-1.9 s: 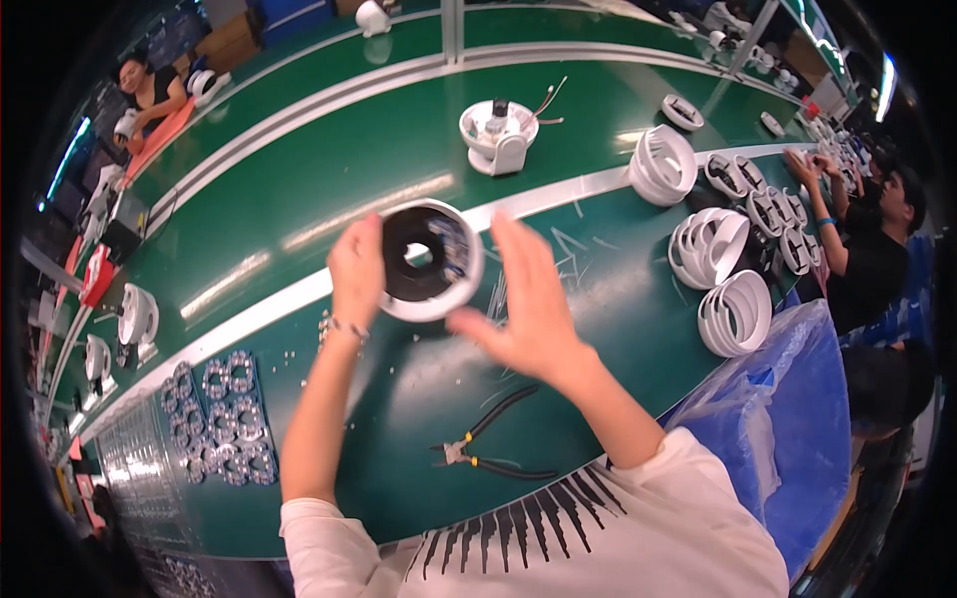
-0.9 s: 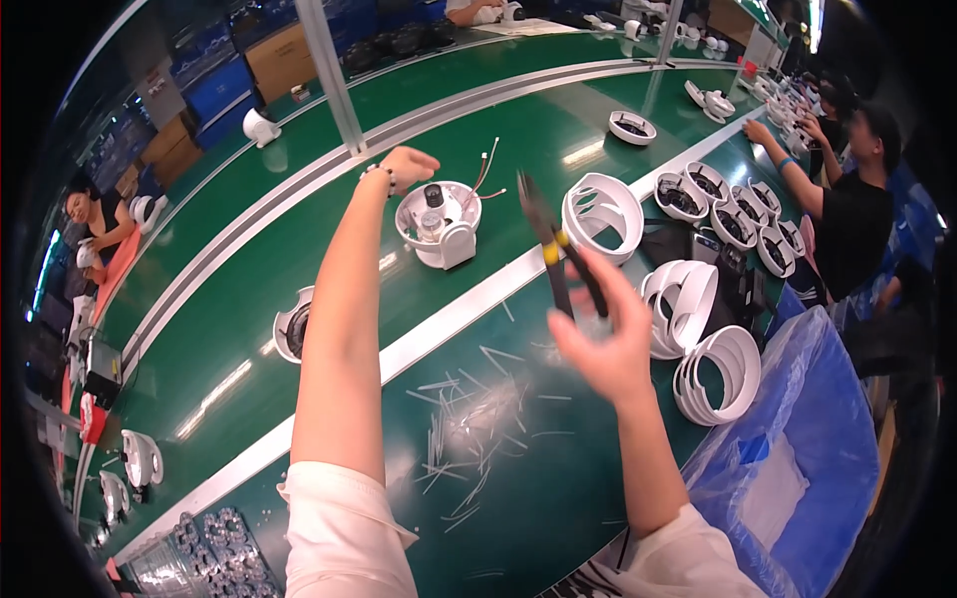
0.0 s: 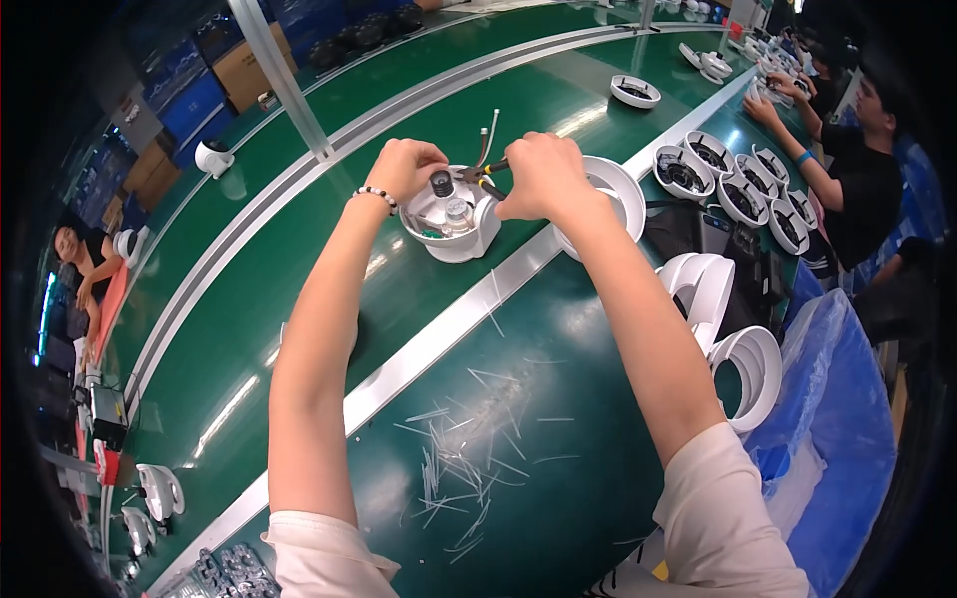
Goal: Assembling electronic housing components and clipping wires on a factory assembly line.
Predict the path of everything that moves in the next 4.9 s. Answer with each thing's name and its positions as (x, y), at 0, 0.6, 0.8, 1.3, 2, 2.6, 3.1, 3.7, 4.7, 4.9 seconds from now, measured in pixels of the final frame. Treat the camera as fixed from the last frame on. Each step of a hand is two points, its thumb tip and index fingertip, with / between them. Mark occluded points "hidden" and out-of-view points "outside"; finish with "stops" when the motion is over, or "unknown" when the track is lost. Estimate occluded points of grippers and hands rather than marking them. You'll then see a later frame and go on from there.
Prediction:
black and yellow cutting pliers: (489, 178) (521, 50) (569, 5) (440, 563) outside outside outside outside outside outside
left hand: (438, 166)/(439, 161) (393, 180)/(406, 173) (486, 461)/(497, 418) (250, 560)/(242, 554) (257, 543)/(255, 545) (255, 540)/(252, 539) (255, 539)/(252, 541) (253, 538)/(251, 541) (327, 526)/(326, 530) (331, 490)/(327, 494)
right hand: (512, 203)/(523, 175) (546, 97)/(573, 58) (618, 117)/(630, 47) (517, 545)/(492, 513) outside/(444, 590) outside/(442, 587) outside/(441, 588) outside/(439, 588) outside/(425, 591) outside/(418, 597)

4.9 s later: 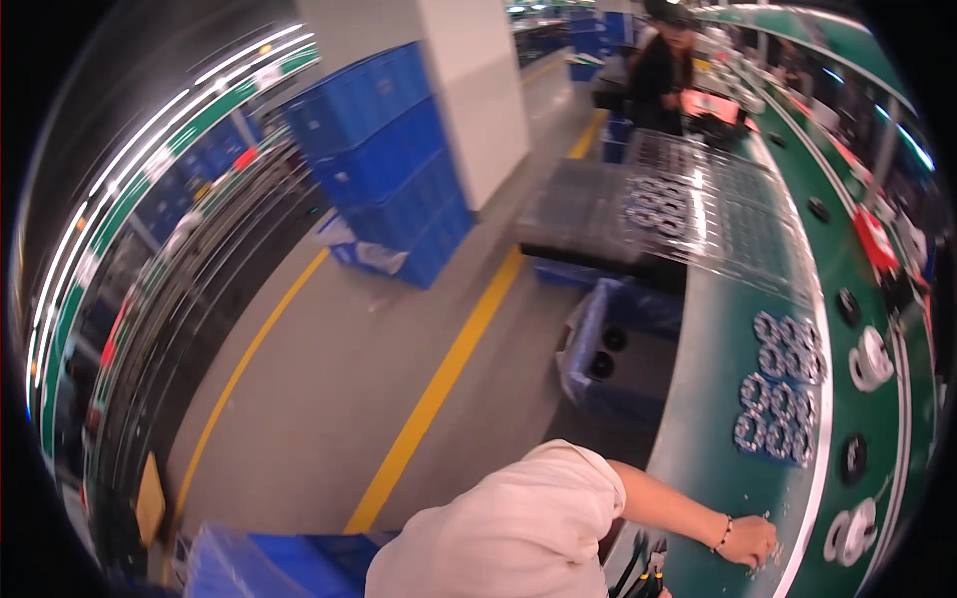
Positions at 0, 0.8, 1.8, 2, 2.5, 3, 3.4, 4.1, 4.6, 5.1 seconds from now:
black and yellow cutting pliers: (650, 573) outside outside outside outside hidden hidden hidden hidden hidden
left hand: (749, 571)/(751, 563) (726, 581)/(735, 573) (798, 435)/(799, 430) (801, 432)/(801, 430) (801, 430)/(801, 424) (803, 416)/(801, 413) (850, 402)/(847, 399) unknown
right hand: outside/(666, 592) outside outside outside outside unknown

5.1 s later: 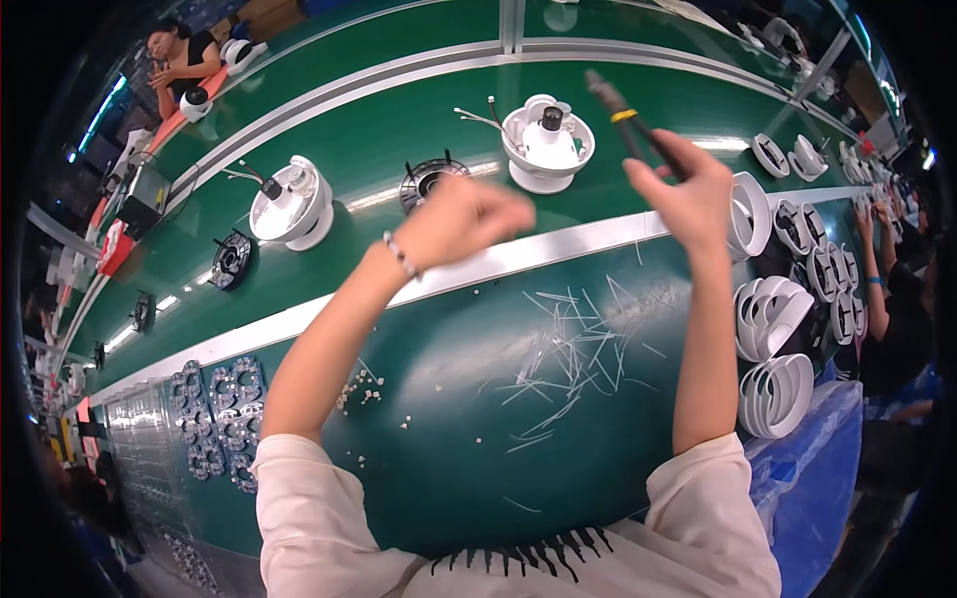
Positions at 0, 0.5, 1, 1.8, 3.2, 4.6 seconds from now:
black and yellow cutting pliers: (624, 117) (434, 495) (455, 499) stops
black disc with circuit board: (431, 182) (447, 188) (394, 329) (321, 428) (408, 455) (412, 430)
white plastic housing ring: (776, 396) (776, 396) (781, 385) (779, 373) (568, 413) (411, 442)
left hand: (515, 202)/(514, 202) (435, 174)/(423, 150) (373, 324)/(377, 285) (359, 393)/(349, 354) (447, 409)/(419, 372) (343, 381)/(400, 357)
right hand: (629, 166)/(654, 136) (490, 519)/(473, 473) (749, 329)/(767, 329) (790, 361)/(798, 352) (571, 449)/(610, 327) (420, 476)/(459, 353)

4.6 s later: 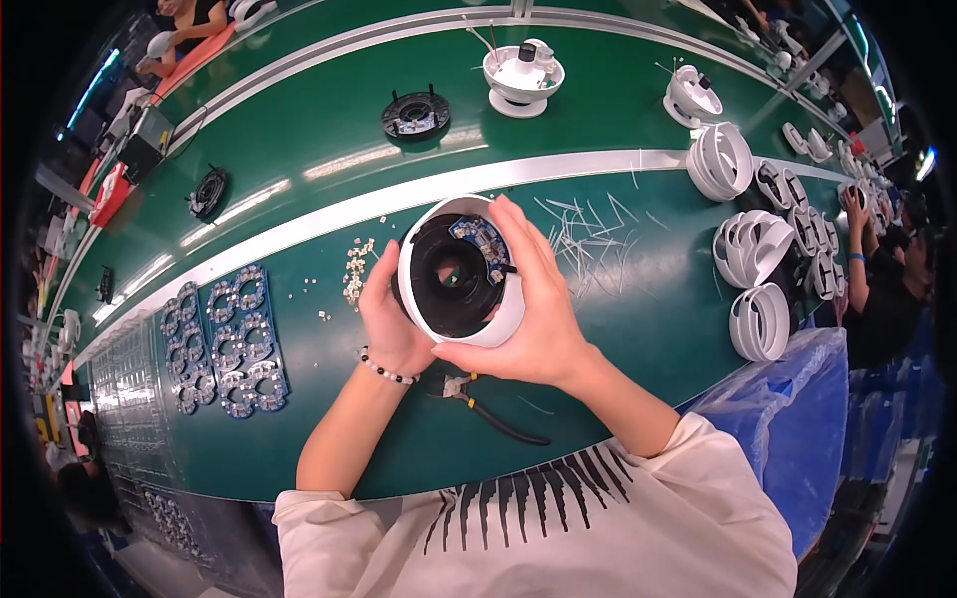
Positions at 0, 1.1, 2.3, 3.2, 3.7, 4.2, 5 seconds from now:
black and yellow cutting pliers: (474, 393) (474, 393) (634, 50) (639, 66) outside (725, 93) (495, 409)
black disc with circuit board: (456, 274) (431, 226) (625, 97) stops
white plastic housing ring: (462, 272) (435, 223) (625, 98) stops
black disc with circuit board: (414, 115) (414, 115) (414, 115) (414, 115) (584, 90) (522, 119) (397, 264)
left hand: (379, 244)/(440, 222) (393, 205)/(428, 188) (579, 72)/(567, 67) (601, 64)/(598, 63) (567, 101)/(551, 71) (500, 117)/(503, 89) (358, 245)/(376, 221)
right hand: (451, 343)/(507, 199) (440, 313)/(507, 179) (678, 71)/(663, 49) (668, 73)/(661, 66) (704, 10)/outside (703, 125)/(716, 89) (519, 443)/(510, 387)

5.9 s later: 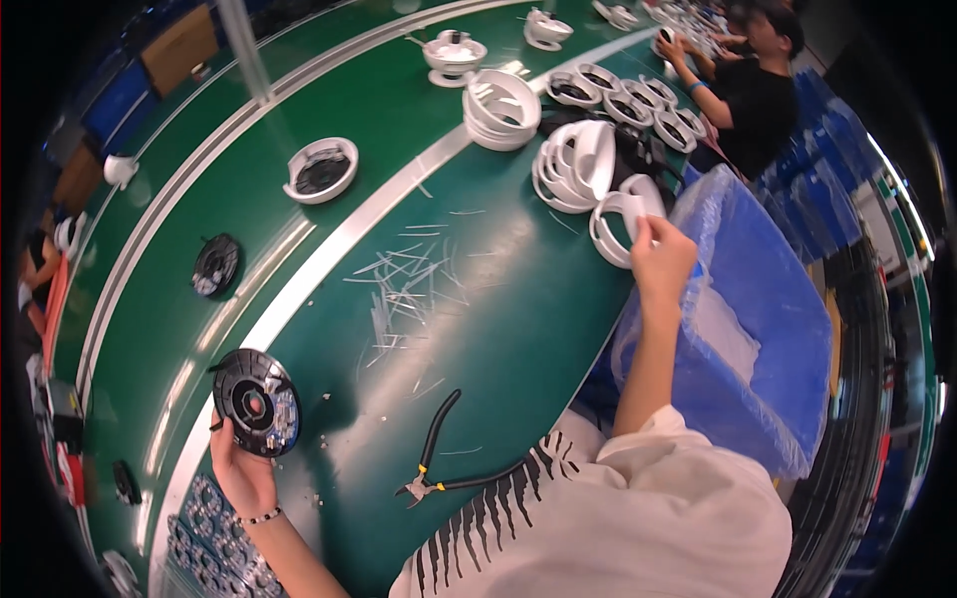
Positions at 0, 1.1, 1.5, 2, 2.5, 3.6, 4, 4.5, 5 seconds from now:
black disc with circuit board: (256, 402) (292, 373) (294, 409) (280, 417) (266, 407) (258, 215) stops
white plastic housing ring: (628, 223) (318, 367) (282, 415) (277, 419) (262, 408) (257, 214) stops
black disc with circuit board: (215, 265) (215, 265) (215, 265) (215, 265) (215, 265) (215, 265) (346, 130) (303, 192) (333, 316)
white plastic housing ring: hidden (586, 269) (586, 269) (586, 269) (586, 269) (641, 230) (518, 305) (500, 339) (357, 308)
left hand: (222, 421)/(224, 392) (321, 395)/(266, 362) (227, 399)/(279, 349) (231, 407)/(276, 350) (260, 409)/(260, 350) (266, 163)/(246, 137) (319, 151)/(300, 137) (295, 232)/(281, 208) (383, 342)/(332, 284)
right hand: (641, 224)/(642, 222) (343, 399)/(339, 263) (338, 456)/(295, 307) (330, 460)/(275, 331) (303, 450)/(292, 306) (621, 245)/(629, 246) (493, 366)/(501, 351) (508, 396)/(493, 283) (374, 359)/(409, 216)

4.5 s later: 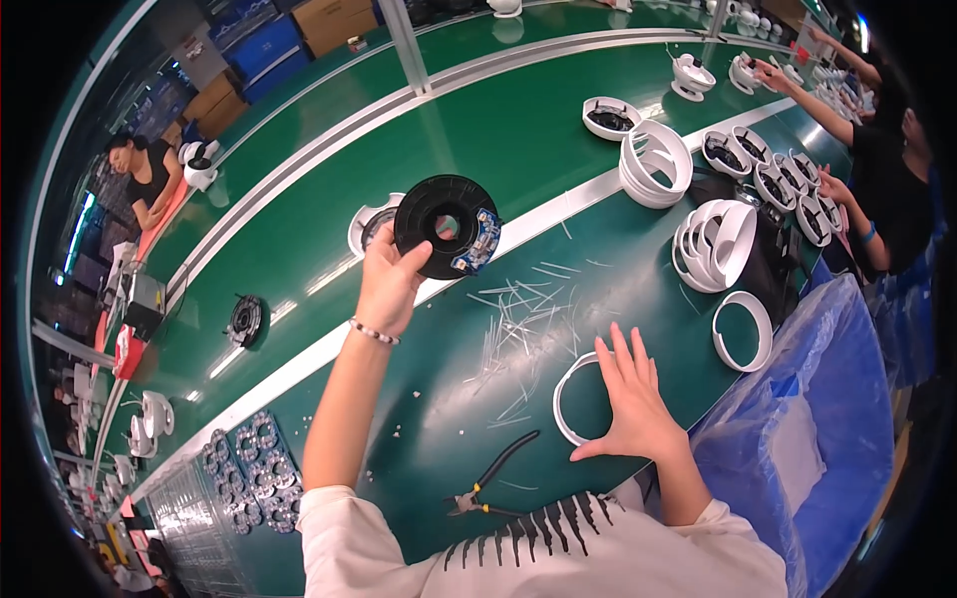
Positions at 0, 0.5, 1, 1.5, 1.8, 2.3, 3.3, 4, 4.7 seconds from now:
black disc with circuit board: (447, 227) (487, 297) (462, 343) (447, 346) (440, 357) (458, 344) (469, 348) (496, 363) (512, 352)
white plastic housing ring: (594, 401) (473, 355) (399, 413) (425, 394) (401, 415) (364, 424) (394, 428) (434, 427) (483, 423)
left hand: (430, 241)/(420, 214) (485, 373)/(454, 305) (376, 332)/(420, 317) (377, 336)/(427, 320) (346, 344)/(422, 319) (336, 366)/(419, 320) (424, 423)/(426, 345) (483, 449)/(432, 384) (496, 492)/(426, 422)
right hand: (581, 451)/(605, 342) (473, 390)/(544, 262) (437, 449)/(471, 298) (453, 432)/(455, 286) (449, 443)/(419, 314) (437, 442)/(412, 312) (445, 421)/(457, 313) (451, 431)/(488, 355) (577, 262)/(498, 329)

